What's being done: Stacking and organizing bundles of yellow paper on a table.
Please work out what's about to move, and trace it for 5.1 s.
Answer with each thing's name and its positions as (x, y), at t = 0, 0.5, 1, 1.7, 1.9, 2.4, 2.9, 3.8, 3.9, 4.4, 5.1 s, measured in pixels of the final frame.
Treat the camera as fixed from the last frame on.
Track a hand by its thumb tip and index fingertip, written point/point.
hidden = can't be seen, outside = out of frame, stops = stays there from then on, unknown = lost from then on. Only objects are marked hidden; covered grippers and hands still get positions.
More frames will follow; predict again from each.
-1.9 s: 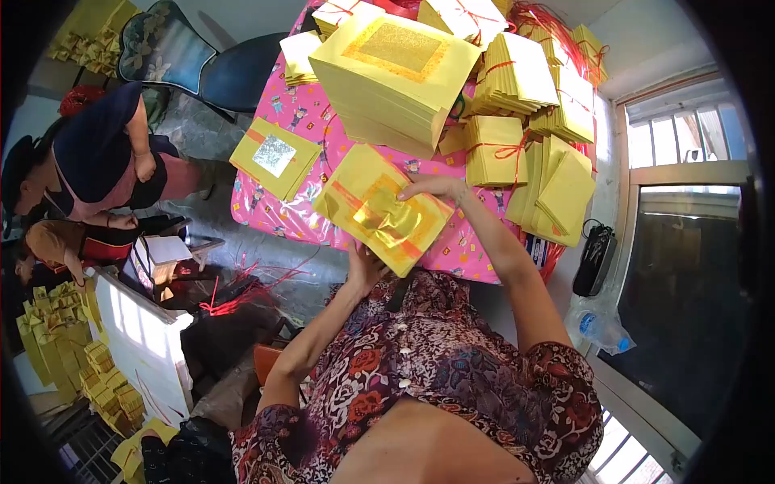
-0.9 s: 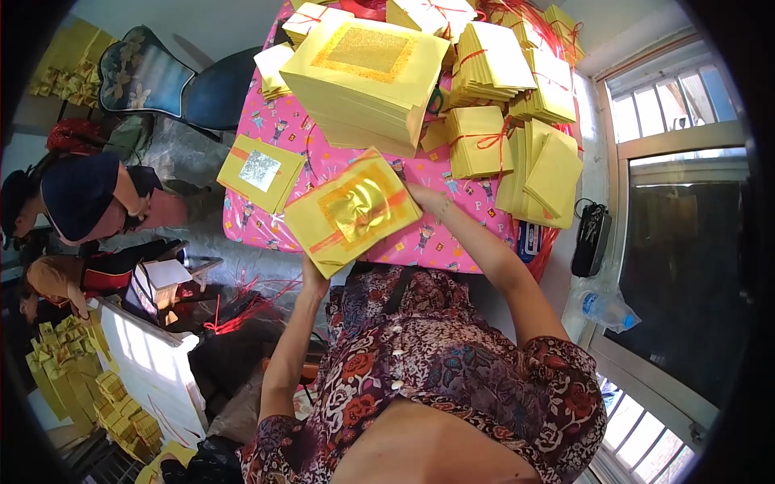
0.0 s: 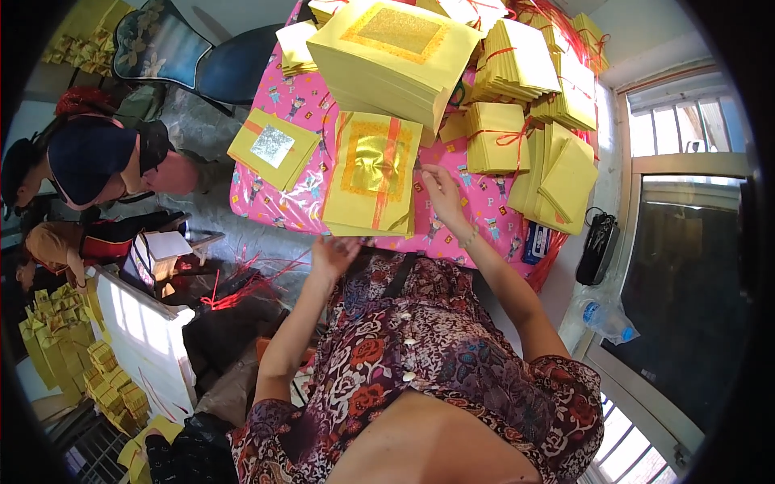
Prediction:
stack of yellow gold-foil paper: (373, 174) (373, 177) (375, 216) stops
left hand: (317, 229)/(339, 230) (343, 215)/(330, 193) (368, 234)/(367, 217) (366, 221)/(361, 214) (357, 231)/(358, 209) (345, 212)/(355, 185) (348, 183)/(353, 173) (349, 185)/(341, 170) (347, 181)/(337, 164) (343, 178)/(329, 161) (345, 175)/(328, 155)
right hand: (422, 174)/(422, 168) (391, 236)/(391, 214) (391, 224)/(395, 220) (391, 225)/(393, 212) (397, 219)/(398, 209) (397, 216)/(382, 188) (391, 193)/(387, 174) (394, 188)/(399, 178) (394, 182)/(404, 168) (397, 166)/(401, 161) (396, 164)/(407, 164)

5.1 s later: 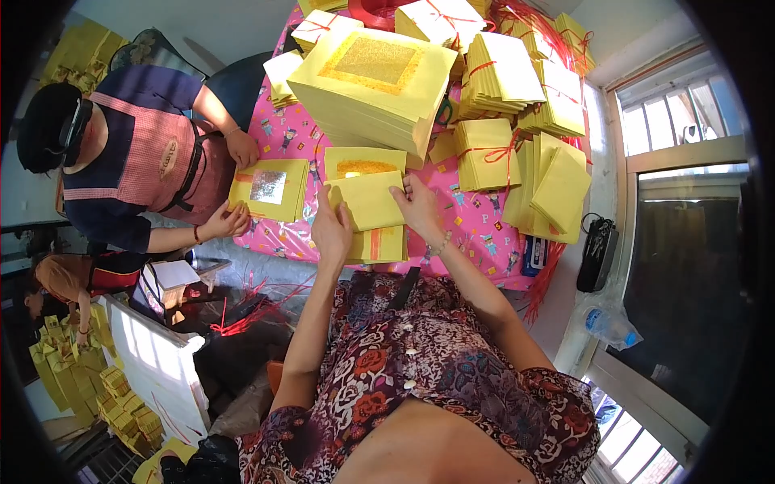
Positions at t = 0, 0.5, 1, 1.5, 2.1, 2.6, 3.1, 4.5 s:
yellow gold-foil paper sheet: (367, 201) (365, 201) (365, 201) (365, 201) (363, 202) (364, 204) (366, 202) (449, 219)
left hand: (342, 204)/(325, 185) (354, 210)/(350, 199) (371, 222)/(352, 199) (371, 225)/(350, 200) (357, 232)/(345, 208) (337, 232)/(332, 215) (335, 230)/(332, 218) (345, 243)/(342, 241)
right hand: (391, 189)/(402, 188) (390, 189)/(401, 189) (385, 219)/(406, 198) (383, 222)/(405, 202) (387, 219)/(401, 207) (376, 227)/(406, 199) (391, 222)/(406, 215) (471, 235)/(472, 232)

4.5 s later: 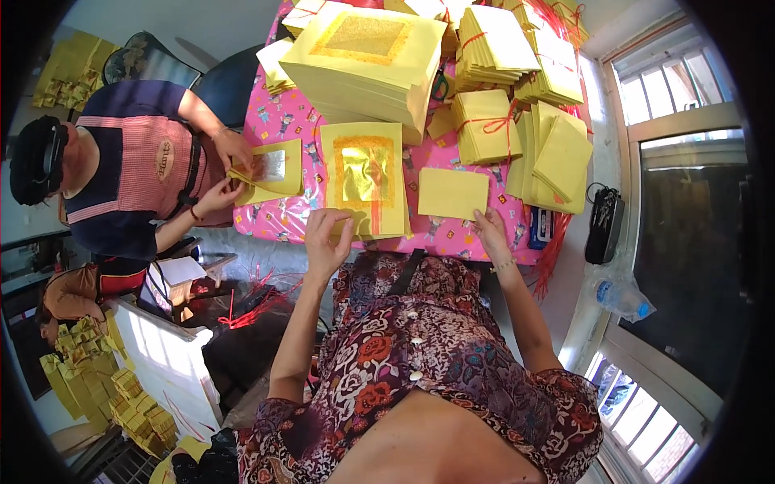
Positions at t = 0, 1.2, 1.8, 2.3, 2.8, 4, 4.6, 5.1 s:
left hand: (348, 220)/(345, 217) (361, 238)/(360, 220) (361, 229)/(357, 225) (363, 227)/(356, 224) (363, 225)/(356, 223) (349, 222)/(356, 203) (349, 187)/(335, 178) (346, 181)/(330, 176)
right hand: (476, 209)/(477, 206) (392, 235)/(394, 221) (389, 224)/(395, 221) (390, 223)/(394, 219) (390, 225)/(394, 219) (391, 204)/(388, 186) (386, 183)/(396, 175) (384, 174)/(400, 169)

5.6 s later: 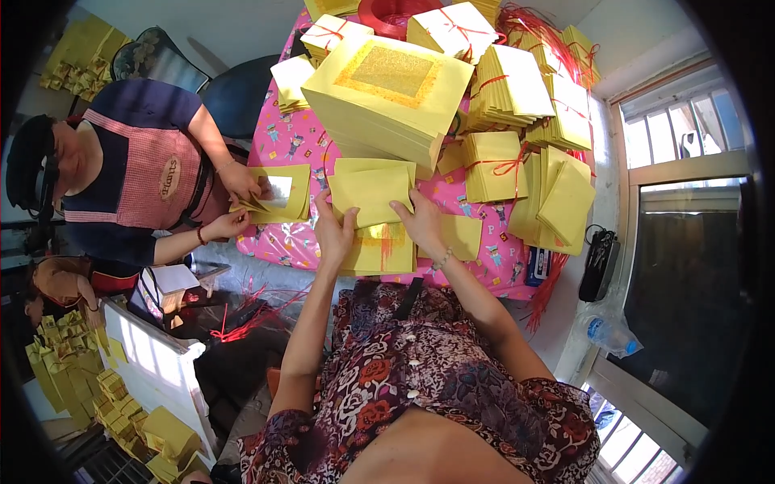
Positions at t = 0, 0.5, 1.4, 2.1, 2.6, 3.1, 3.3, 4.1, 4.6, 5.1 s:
left hand: (354, 208)/(330, 190) (355, 208)/(346, 200) (379, 214)/(363, 201) (385, 218)/(364, 200) (385, 218)/(364, 199) (385, 216)/(364, 198) (385, 216)/(364, 198) (355, 219)/(345, 199) (349, 221)/(346, 203) (352, 218)/(341, 194)
right hand: (392, 204)/(408, 204) (393, 202)/(408, 202) (392, 203)/(408, 196) (391, 214)/(410, 196) (399, 213)/(410, 201) (394, 220)/(400, 208) (392, 220)/(398, 210) (386, 220)/(397, 206) (378, 219)/(397, 205) (383, 225)/(389, 202)

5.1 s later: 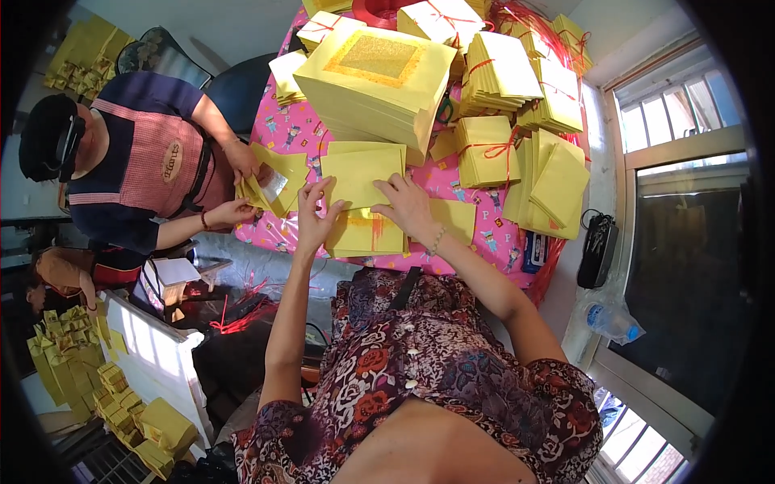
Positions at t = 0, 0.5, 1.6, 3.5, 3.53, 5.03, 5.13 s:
yellow gold-foil paper sheet: (362, 179) (368, 170) (443, 217) (452, 216) stops
left hand: (344, 205)/(333, 181) (340, 200)/(351, 184) (369, 241)/(371, 218) (365, 238)/(362, 234) (365, 238)/(362, 234) (352, 212)/(344, 199) (353, 206)/(343, 197)
right hand: (375, 211)/(381, 188) (388, 190)/(403, 170) (466, 226)/(474, 218) (391, 240)/(394, 232) (390, 240)/(394, 231) (391, 211)/(396, 203) (393, 206)/(399, 198)

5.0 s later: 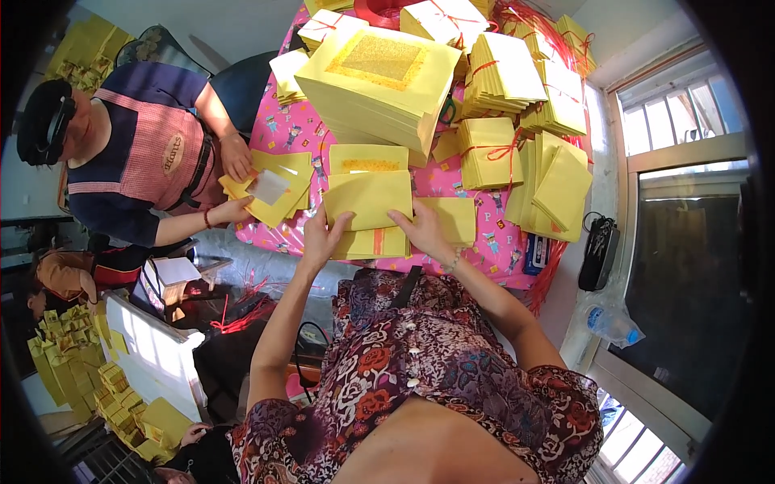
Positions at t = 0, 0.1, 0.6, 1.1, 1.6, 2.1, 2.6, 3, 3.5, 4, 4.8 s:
left hand: (351, 215)/(343, 202) (352, 209)/(341, 200) (352, 206)/(336, 199) (351, 206)/(329, 191) (348, 205)/(326, 189) (361, 215)/(357, 205) (363, 222)/(362, 204) (364, 223)/(362, 204) (363, 222)/(361, 204) (343, 221)/(330, 208) (356, 212)/(338, 209)
right hand: (390, 215)/(394, 206) (392, 210)/(397, 202) (391, 206)/(400, 197) (390, 205)/(401, 204) (391, 203)/(400, 201) (391, 202)/(400, 202) (390, 204)/(403, 201) (392, 219)/(414, 203) (386, 218)/(398, 201) (380, 224)/(386, 217) (374, 227)/(387, 215)

